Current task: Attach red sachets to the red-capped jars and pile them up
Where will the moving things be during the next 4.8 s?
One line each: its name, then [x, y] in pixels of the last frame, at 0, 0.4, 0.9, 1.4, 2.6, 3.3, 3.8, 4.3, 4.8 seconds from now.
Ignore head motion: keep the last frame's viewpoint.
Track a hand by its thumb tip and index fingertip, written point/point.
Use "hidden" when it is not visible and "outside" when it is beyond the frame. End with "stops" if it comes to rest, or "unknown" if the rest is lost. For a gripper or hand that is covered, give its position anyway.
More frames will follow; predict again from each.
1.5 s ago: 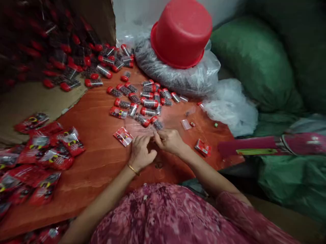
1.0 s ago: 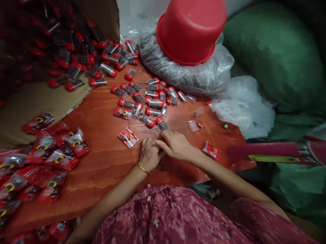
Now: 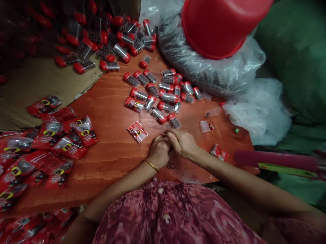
red printed sachet: [138, 131] [138, 131] [138, 131] [139, 128] [159, 131] [162, 133] [167, 139] [173, 130] [164, 131]
red-capped clear jar: hidden hidden hidden [185, 143] [179, 139] [182, 131] [181, 152] [183, 147] [176, 147]
left hand: [174, 146]/[176, 145] [169, 147]/[170, 140] [140, 132]/[138, 129] [139, 129]/[138, 124] [165, 132]/[156, 137] [168, 134]/[159, 139] [173, 140]/[164, 147] [181, 147]/[175, 143] [178, 141]/[172, 143]
right hand: [167, 134]/[164, 135] [172, 140]/[169, 136] [179, 134]/[175, 132] [149, 134]/[147, 133] [186, 133]/[189, 139] [185, 138]/[183, 132] [182, 155]/[181, 161] [185, 146]/[178, 150] [180, 147]/[173, 149]

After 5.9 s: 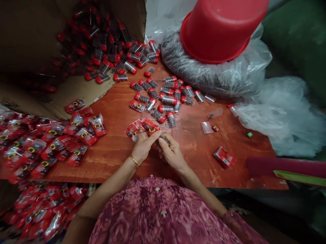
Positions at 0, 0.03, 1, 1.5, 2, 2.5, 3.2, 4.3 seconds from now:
red printed sachet: [150, 126] [150, 126] [153, 124] [138, 122] [150, 107] [171, 126] [155, 115] [155, 132]
red-capped clear jar: [162, 139] [162, 139] [160, 139] [172, 141] [164, 144] [164, 156] [161, 147] [171, 149]
left hand: [163, 131]/[164, 132] [162, 131]/[164, 131] [156, 123]/[156, 133] [139, 114]/[137, 122] [148, 102]/[151, 110] [169, 119]/[171, 130] [156, 110]/[158, 115] [156, 127]/[155, 132]
right hand: [159, 139]/[156, 142] [159, 140]/[156, 142] [164, 136]/[159, 140] [175, 138]/[171, 143] [169, 141]/[163, 145] [165, 156]/[161, 156] [165, 145]/[161, 147] [175, 144]/[173, 150]

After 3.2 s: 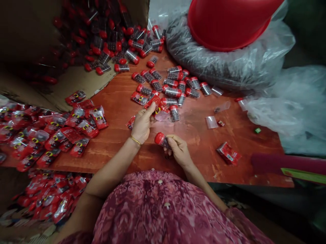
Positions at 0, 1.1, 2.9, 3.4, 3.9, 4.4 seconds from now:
red printed sachet: [157, 107] [156, 125] [163, 136] [161, 127] [155, 125] [162, 128]
red-capped clear jar: [162, 140] [173, 142] [182, 131] [173, 130] [178, 135] [182, 133]
left hand: [157, 101]/[159, 107] [157, 120]/[157, 126] [161, 141]/[157, 144] [161, 126]/[160, 127] [155, 122]/[152, 127] [161, 126]/[158, 131]
right hand: [167, 139]/[162, 141] [177, 137]/[175, 144] [172, 133]/[173, 132] [164, 128]/[166, 129] [181, 131]/[181, 131] [190, 132]/[189, 135]

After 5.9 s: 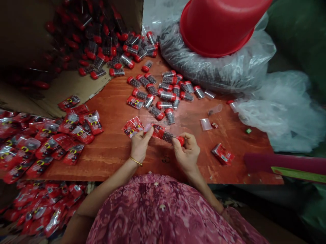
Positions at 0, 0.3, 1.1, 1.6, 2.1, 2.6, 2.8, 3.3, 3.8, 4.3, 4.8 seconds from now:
red printed sachet: [158, 131] [161, 135] [150, 133] hidden hidden hidden hidden hidden hidden hidden hidden
red-capped clear jar: [172, 138] [172, 138] [156, 136] hidden hidden hidden hidden hidden hidden hidden hidden
red printed sachet: [133, 127] [133, 127] [133, 127] [133, 127] [133, 127] [133, 127] [135, 127] [134, 124] [140, 130] [134, 125] [131, 128]
red-capped clear jar: [156, 113] [156, 113] [156, 113] [156, 113] [156, 113] [156, 113] [156, 113] [156, 113] [156, 113] [152, 124] [152, 129]
stack of red sachets: [223, 154] [223, 154] [223, 154] [223, 154] [221, 148] [212, 135] [214, 140] stops
right hand: [172, 139]/[178, 138] [172, 134]/[173, 136] [157, 135]/[158, 135] [178, 134]/[173, 137] [215, 147]/[226, 142] [203, 136]/[217, 129] [190, 136]/[193, 129] [143, 132]/[140, 130] [147, 129]/[148, 139] [157, 123]/[160, 119] [155, 129]/[147, 124]

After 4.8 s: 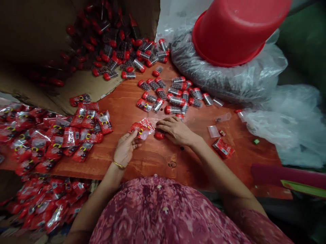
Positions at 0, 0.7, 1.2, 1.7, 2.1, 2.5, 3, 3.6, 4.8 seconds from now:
red printed sachet: [142, 130] [152, 134] [151, 131] [152, 130] [146, 129] [148, 133] [117, 131] [93, 137] [93, 137]
red-capped clear jar: [160, 132] [167, 144] [164, 140] [163, 137] [158, 136] [155, 140] [117, 132] [93, 137] [93, 137]
left hand: [140, 130]/[138, 133] [151, 131]/[151, 134] [159, 135]/[156, 133] [160, 133]/[158, 132] [157, 128]/[158, 128] [158, 132]/[160, 133] [128, 129]/[130, 129] [145, 127]/[144, 121] [149, 130]/[148, 128]
right hand: [163, 132]/[155, 127] [168, 145]/[165, 146] [164, 141]/[160, 140] [162, 140]/[160, 135] [156, 139]/[154, 135] [155, 141]/[154, 137] [138, 141]/[144, 139] [165, 112]/[165, 107] [215, 114]/[216, 112]

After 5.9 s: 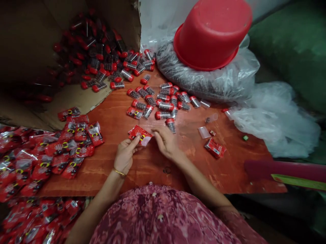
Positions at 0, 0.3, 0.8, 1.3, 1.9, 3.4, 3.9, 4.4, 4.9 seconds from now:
red-capped clear jar: [171, 125] [172, 124] [166, 144] [157, 151] [156, 146] hidden hidden hidden hidden
red printed sachet: hidden hidden hidden [133, 133] [133, 133] [138, 134] [146, 133] stops
red-capped clear jar: [163, 115] [163, 115] [163, 115] [163, 115] [163, 115] [167, 128] [167, 129] [167, 129] [169, 136]
left hand: [143, 136]/[141, 140] [143, 135]/[143, 138] [142, 136]/[143, 140] [147, 140]/[148, 141] [151, 142]/[149, 143] [137, 133]/[139, 131] [142, 134]/[142, 131] [143, 135]/[142, 136] [143, 132]/[142, 135]
right hand: [157, 131]/[153, 131] [168, 125]/[177, 118] [168, 147]/[165, 147] [159, 154]/[156, 154] [152, 147]/[152, 148] [154, 138]/[153, 135] [149, 132]/[151, 141] [162, 133]/[157, 135] [169, 141]/[166, 139]

